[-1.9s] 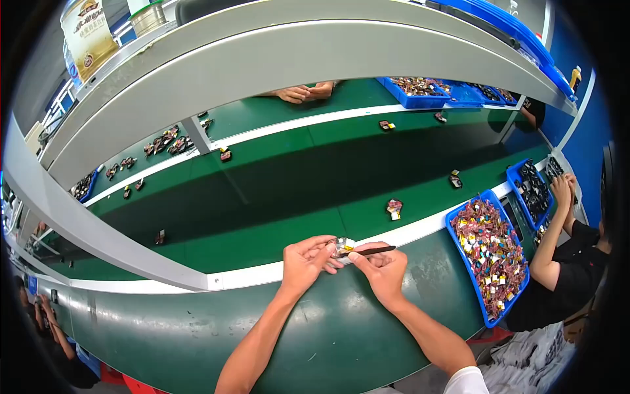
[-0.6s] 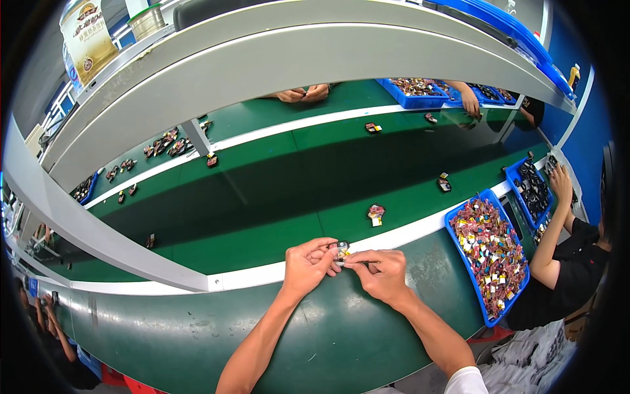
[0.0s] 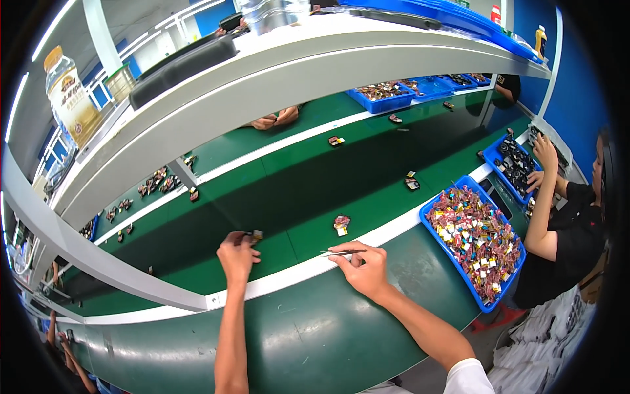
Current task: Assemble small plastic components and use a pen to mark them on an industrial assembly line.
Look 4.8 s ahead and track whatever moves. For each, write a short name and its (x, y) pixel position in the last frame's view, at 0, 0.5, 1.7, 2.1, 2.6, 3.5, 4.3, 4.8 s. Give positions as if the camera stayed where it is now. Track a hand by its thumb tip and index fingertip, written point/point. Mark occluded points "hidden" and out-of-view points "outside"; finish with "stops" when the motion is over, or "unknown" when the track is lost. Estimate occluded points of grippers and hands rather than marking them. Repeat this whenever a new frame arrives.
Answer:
black pen-like tweezers: (345, 252) (358, 242) (346, 253) (350, 250) (348, 254) (347, 259) (343, 264) (339, 266)
small black wired plastic component: (254, 236) (172, 263) stops
small black wired plastic component: (342, 225) (332, 228) (298, 259) (298, 257) (298, 258) (298, 261) stops
left hand: (248, 236)/(248, 234) (330, 224)/(331, 217) (313, 255)/(312, 253) stops
right hand: (333, 256)/(336, 249) (345, 242)/(350, 243) (332, 260)/(335, 255) (335, 259)/(337, 253) (332, 260)/(334, 257) (332, 264)/(334, 262) (330, 267)/(331, 263) (329, 267)/(329, 264)

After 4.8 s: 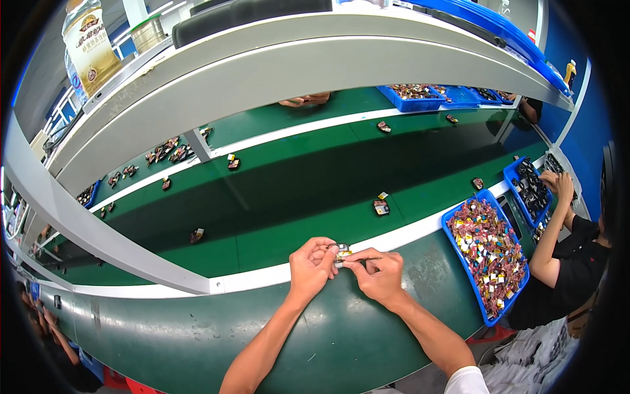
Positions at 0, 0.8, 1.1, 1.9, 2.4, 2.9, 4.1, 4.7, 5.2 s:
black pen-like tweezers: (360, 260) (369, 244) (377, 242) (380, 236) (378, 239) (382, 238) (371, 249) stops
small black wired plastic component: (341, 253) (254, 222) (168, 243) stops
small black wired plastic component: (381, 206) (381, 206) (381, 206) (368, 215) (359, 224) (333, 247) (331, 253) stops
left hand: (337, 247)/(336, 245) (242, 214)/(238, 216) (340, 204)/(337, 205) (348, 205)/(345, 204) (343, 218)/(334, 220) (320, 236)/(321, 238) (334, 249)/(333, 244) stops
right hand: (350, 259)/(351, 257) (359, 246)/(368, 253) (364, 244)/(384, 263) (369, 239)/(384, 259) (366, 240)/(370, 236) (368, 241)/(372, 235) (355, 255)/(358, 250) stops

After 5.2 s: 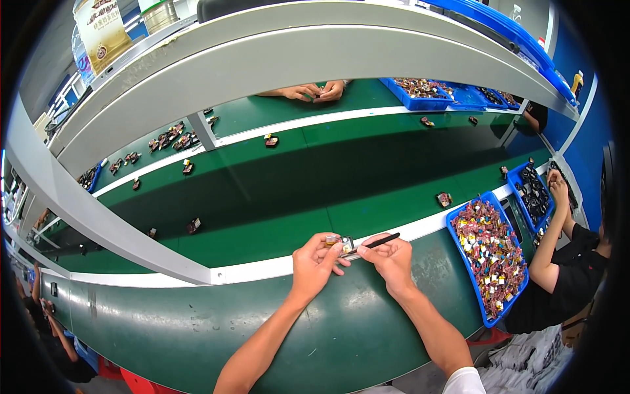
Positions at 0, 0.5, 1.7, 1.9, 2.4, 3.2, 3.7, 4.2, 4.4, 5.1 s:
black pen-like tweezers: (377, 242) (377, 246) (373, 251) (365, 257) stops
right hand: (361, 251)/(363, 245) (358, 251)/(362, 247) (356, 254)/(360, 251) (354, 257)/(358, 253) (350, 263)/(351, 259) stops

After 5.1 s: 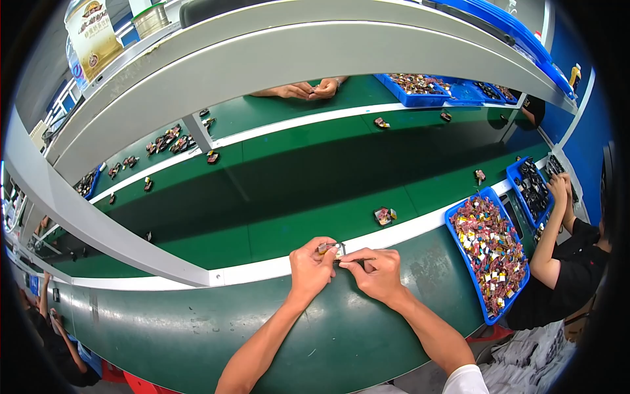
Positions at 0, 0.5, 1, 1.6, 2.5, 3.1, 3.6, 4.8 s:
black pen-like tweezers: (358, 260) (376, 239) (401, 222) (402, 222) (375, 239) (380, 236) (381, 234) (376, 246)
small black wired plastic component: (337, 250) (288, 225) (242, 223) stops
small black wired plastic component: (385, 216) (385, 216) (385, 216) (374, 224) (345, 242) stops
left hand: (335, 248)/(336, 245) (284, 221)/(283, 219) (307, 216)/(304, 214) (356, 216)/(348, 214) (337, 234)/(337, 236) (342, 236)/(340, 234) stops
right hand: (347, 261)/(347, 258) (363, 241)/(375, 256) (389, 222)/(394, 221) (388, 221)/(393, 216) (361, 243)/(366, 239) (362, 242)/(367, 237) (365, 244)/(367, 239) (358, 248)/(361, 245)

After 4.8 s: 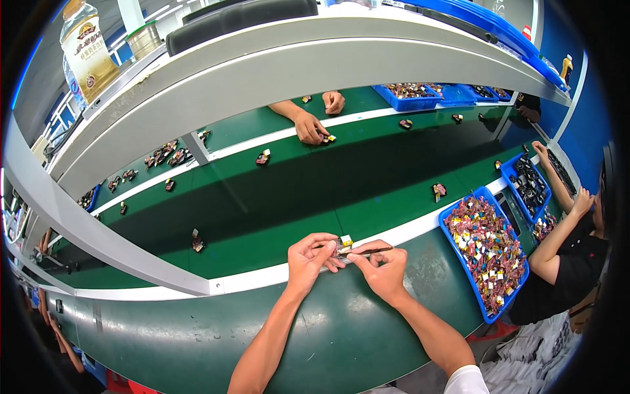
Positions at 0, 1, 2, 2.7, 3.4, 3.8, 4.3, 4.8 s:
small black wired plastic component: (342, 247) (342, 248) (270, 221) (223, 228) stops
left hand: (334, 242)/(337, 238) (338, 245)/(338, 239) (265, 217)/(263, 220) (350, 266)/(343, 269) (337, 256)/(334, 258) (341, 259)/(339, 250) (343, 262)/(341, 261) (343, 261)/(340, 259)
right hand: (353, 254)/(356, 251) (351, 259)/(352, 256) (353, 251)/(358, 245) (354, 251)/(361, 256) (361, 250)/(365, 241) (360, 252)/(364, 247) stops

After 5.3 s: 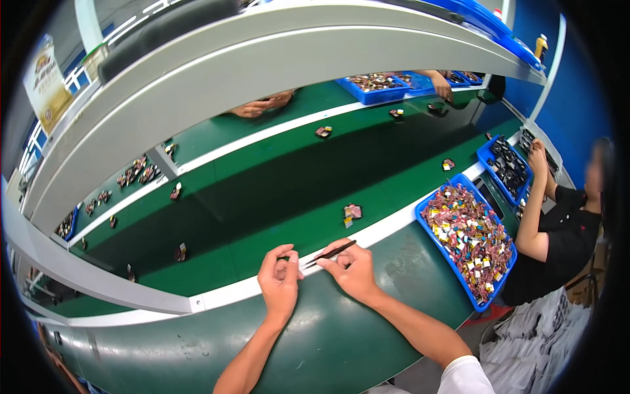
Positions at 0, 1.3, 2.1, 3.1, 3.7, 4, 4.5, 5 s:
small black wired plastic component: (351, 213) (312, 233) (304, 264) stops
left hand: (296, 258)/(293, 248) (307, 226)/(303, 224) (296, 261)/(297, 257) (299, 260)/(299, 255) (301, 262)/(304, 253) (299, 263)/(303, 252) stops
right hand: (321, 260)/(326, 253) (313, 260)/(319, 253) (325, 259)/(331, 253) (325, 260)/(329, 253) (327, 261)/(330, 254) (327, 260)/(331, 251) (321, 267)/(325, 263) (321, 269)/(325, 266)

